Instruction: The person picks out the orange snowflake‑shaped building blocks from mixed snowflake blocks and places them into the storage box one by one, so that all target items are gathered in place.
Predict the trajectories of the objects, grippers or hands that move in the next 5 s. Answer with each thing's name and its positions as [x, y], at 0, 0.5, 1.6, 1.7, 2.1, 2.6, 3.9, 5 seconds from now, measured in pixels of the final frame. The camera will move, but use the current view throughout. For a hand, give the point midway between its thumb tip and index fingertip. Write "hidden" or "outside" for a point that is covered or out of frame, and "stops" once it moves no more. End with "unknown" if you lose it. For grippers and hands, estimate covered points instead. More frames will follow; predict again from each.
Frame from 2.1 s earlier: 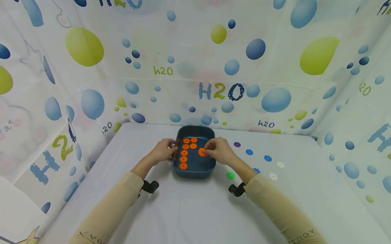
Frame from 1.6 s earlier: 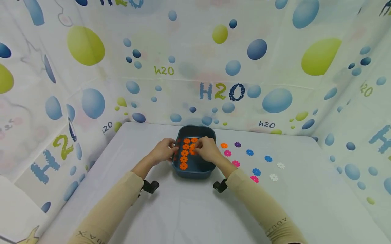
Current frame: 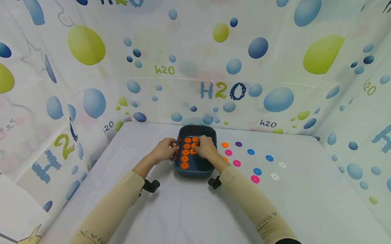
orange snowflake block: [225, 160] [225, 160] [225, 160] [225, 160] [224, 160] [223, 160] [217, 154] [194, 154]
right hand: [191, 148] [199, 148] [223, 157] [222, 157] [221, 159] [220, 159] [214, 153] [190, 152]

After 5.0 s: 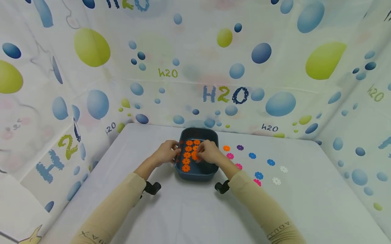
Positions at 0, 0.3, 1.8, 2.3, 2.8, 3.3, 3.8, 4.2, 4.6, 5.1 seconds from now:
right hand: [192, 155] [191, 159] [194, 154] [212, 150] [225, 146] [222, 148] [222, 148] [224, 147] [226, 146] [230, 147]

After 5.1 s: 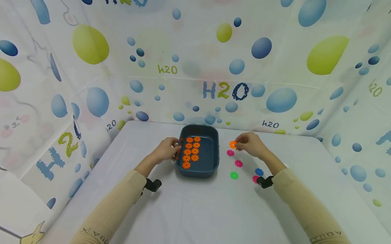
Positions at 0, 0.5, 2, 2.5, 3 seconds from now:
orange snowflake block: [233, 144] [227, 148] [194, 164] stops
right hand: [230, 143] [224, 147] [191, 163] stops

